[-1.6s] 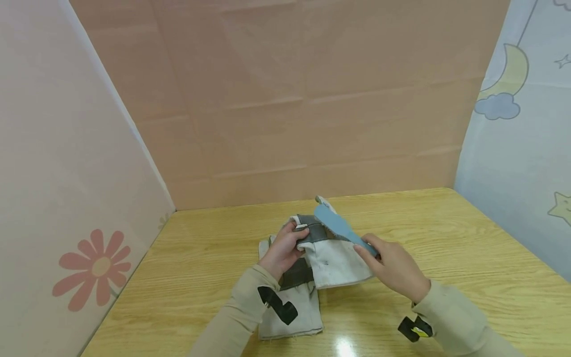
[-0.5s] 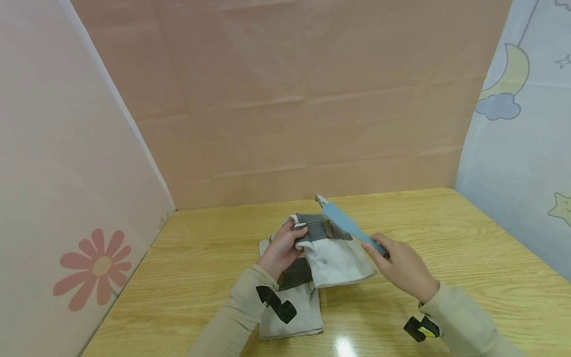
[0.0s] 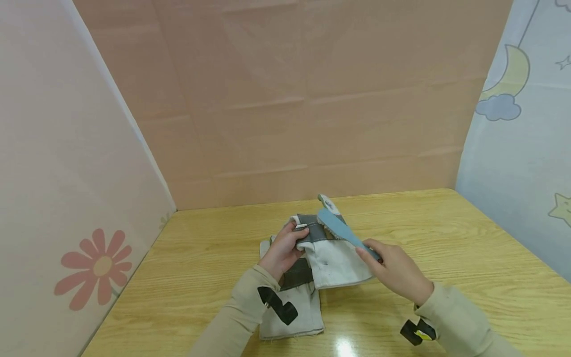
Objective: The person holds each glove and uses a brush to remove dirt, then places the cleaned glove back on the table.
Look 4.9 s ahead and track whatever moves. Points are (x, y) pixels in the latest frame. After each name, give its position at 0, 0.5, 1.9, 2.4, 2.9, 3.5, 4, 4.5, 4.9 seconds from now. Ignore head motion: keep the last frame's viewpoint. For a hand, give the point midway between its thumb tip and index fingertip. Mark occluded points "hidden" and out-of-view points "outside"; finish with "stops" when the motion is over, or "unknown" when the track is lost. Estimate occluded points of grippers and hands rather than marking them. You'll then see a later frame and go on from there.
white and grey work glove: (329, 248) (327, 246) (328, 248) (330, 248) (329, 248) (328, 247) (326, 248) (317, 244) (323, 246)
light blue brush: (348, 234) (347, 241) (350, 239) (348, 236) (348, 241) (356, 233) (349, 241) (349, 247) (353, 239)
right hand: (364, 258) (363, 260) (366, 256) (364, 258) (364, 260) (369, 254) (366, 263) (369, 269) (369, 262)

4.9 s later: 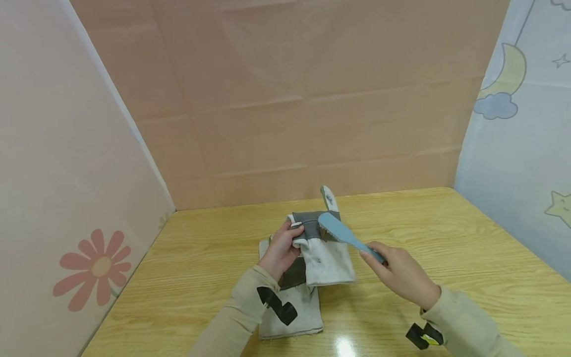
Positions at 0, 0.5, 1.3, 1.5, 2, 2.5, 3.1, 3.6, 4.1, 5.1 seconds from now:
light blue brush: (351, 237) (350, 237) (363, 244) (369, 246) (377, 255) (367, 239) (349, 242) (349, 240) (359, 241) (363, 247)
brown dirt clump: hidden hidden (331, 240) (338, 242) (352, 279) stops
right hand: (367, 259) (367, 260) (380, 263) (386, 267) (395, 277) (384, 263) (367, 266) (368, 267) (377, 266) (381, 271)

